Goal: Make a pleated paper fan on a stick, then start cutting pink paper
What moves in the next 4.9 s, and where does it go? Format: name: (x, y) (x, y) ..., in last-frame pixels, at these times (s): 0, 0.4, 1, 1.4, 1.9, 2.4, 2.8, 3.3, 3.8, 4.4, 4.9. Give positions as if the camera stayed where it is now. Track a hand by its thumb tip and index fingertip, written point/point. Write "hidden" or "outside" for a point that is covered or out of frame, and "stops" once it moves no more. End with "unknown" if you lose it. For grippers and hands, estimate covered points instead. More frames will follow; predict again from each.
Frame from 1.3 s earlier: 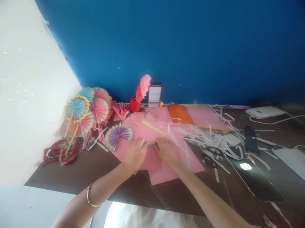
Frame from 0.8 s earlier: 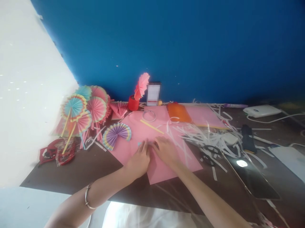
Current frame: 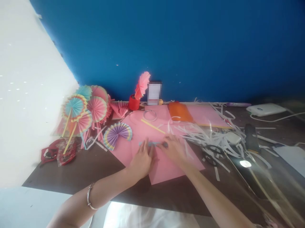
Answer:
left hand: (156, 157)/(153, 144) (156, 158)/(153, 144) (154, 156)/(151, 142) (154, 156)/(151, 142) (153, 156)/(152, 142) (153, 156)/(152, 142) (152, 154)/(152, 143) (138, 144)/(142, 145) (135, 141)/(137, 142) (137, 138)/(137, 139) (141, 141)/(140, 141)
right hand: (160, 141)/(163, 146) (161, 141)/(165, 146) (161, 140)/(163, 144) (161, 140)/(163, 144) (163, 140)/(165, 143) (165, 140)/(166, 140) (159, 143)/(158, 144) (159, 142)/(158, 145) (158, 140)/(158, 143) (158, 140)/(159, 141) (162, 140)/(161, 142)

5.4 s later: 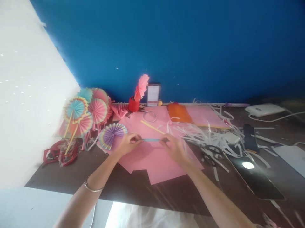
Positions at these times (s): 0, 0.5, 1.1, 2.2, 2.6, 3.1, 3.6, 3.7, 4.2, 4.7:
left hand: (143, 140)/(140, 143) (144, 141)/(144, 142) (147, 146)/(148, 148) (155, 145)/(155, 150) (155, 146)/(155, 153) (150, 139)/(153, 143) (148, 138)/(148, 143) (148, 138)/(148, 144) (151, 141)/(150, 145) (151, 142)/(150, 142)
right hand: (162, 140)/(161, 142) (159, 141)/(156, 142) (156, 144)/(154, 144) (156, 142)/(156, 138) (157, 140)/(157, 142) (157, 140)/(153, 139) (151, 146)/(150, 152) (151, 146)/(150, 151) (151, 147)/(152, 154) (150, 145)/(153, 154)

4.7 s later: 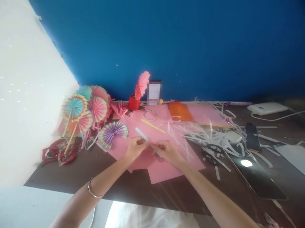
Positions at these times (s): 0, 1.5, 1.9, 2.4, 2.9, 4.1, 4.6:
light blue folded paper strip: (148, 142) (144, 138) (144, 138) (144, 140) (144, 139) (154, 138) (156, 139)
left hand: (152, 141)/(150, 141) (149, 139)/(147, 137) (148, 138)/(148, 137) (141, 132)/(145, 133) (133, 126)/(140, 128) (144, 136)/(143, 134) (148, 144)/(145, 149)
right hand: (151, 144)/(154, 153) (152, 145)/(152, 150) (152, 145)/(153, 151) (153, 147)/(156, 154) (155, 147)/(158, 153) (166, 135)/(168, 140) (168, 132)/(169, 142)

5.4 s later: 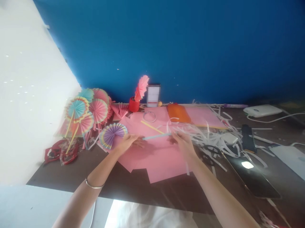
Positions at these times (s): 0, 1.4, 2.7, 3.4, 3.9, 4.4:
light blue folded paper strip: (156, 136) (156, 136) (159, 140) (156, 140) (154, 143) (153, 144)
left hand: (140, 135)/(145, 138) (142, 139)/(145, 140) (145, 146)/(148, 148) (145, 145)/(145, 141) (143, 140)/(142, 137) (135, 132)/(138, 133)
right hand: (172, 130)/(170, 138) (166, 134)/(166, 140) stops

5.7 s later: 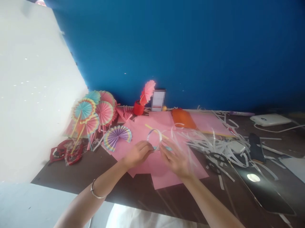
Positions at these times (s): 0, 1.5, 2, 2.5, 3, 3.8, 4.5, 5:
thin roll of tape: (154, 139) (153, 144) (142, 142) (139, 142) (136, 140) (134, 134) (146, 139) (148, 142)
left hand: (152, 152)/(154, 151) (152, 160)/(153, 156) (142, 148)/(139, 150) (141, 147)/(142, 146) (139, 145)/(138, 146) (138, 140)/(138, 140) (150, 150)/(151, 149) (150, 153)/(150, 154)
right hand: (163, 150)/(156, 145) (167, 146)/(166, 148) (174, 140)/(172, 142) (173, 142)/(174, 147) (175, 145)/(176, 151) (178, 139)/(178, 143) (161, 153)/(152, 150) (162, 155)/(155, 156)

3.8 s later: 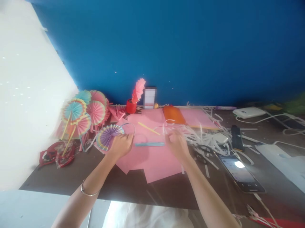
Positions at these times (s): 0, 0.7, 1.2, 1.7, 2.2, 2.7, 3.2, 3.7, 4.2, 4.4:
light blue folded paper strip: (149, 144) (147, 144) (145, 144) (144, 144) (146, 145) (146, 145) (150, 144) (152, 145) (150, 135) (150, 132)
thin roll of tape: (126, 132) (138, 136) (139, 138) (140, 139) (137, 138) (137, 138) (129, 129) stops
left hand: (130, 137)/(130, 138) (141, 146)/(143, 145) (142, 149)/(142, 149) (142, 150)/(141, 151) (140, 147)/(139, 149) (140, 148)/(141, 149) (130, 136)/(135, 130) (139, 144)/(136, 144) (138, 140)/(142, 138) (136, 139)/(138, 134)
right hand: (168, 134)/(168, 137) (152, 148)/(143, 146) (153, 150)/(146, 151) (153, 149)/(146, 148) (147, 150)/(146, 150) (148, 148)/(146, 151) (167, 139)/(166, 139) (168, 136)/(166, 134) (156, 143)/(157, 145) (153, 146)/(155, 147)

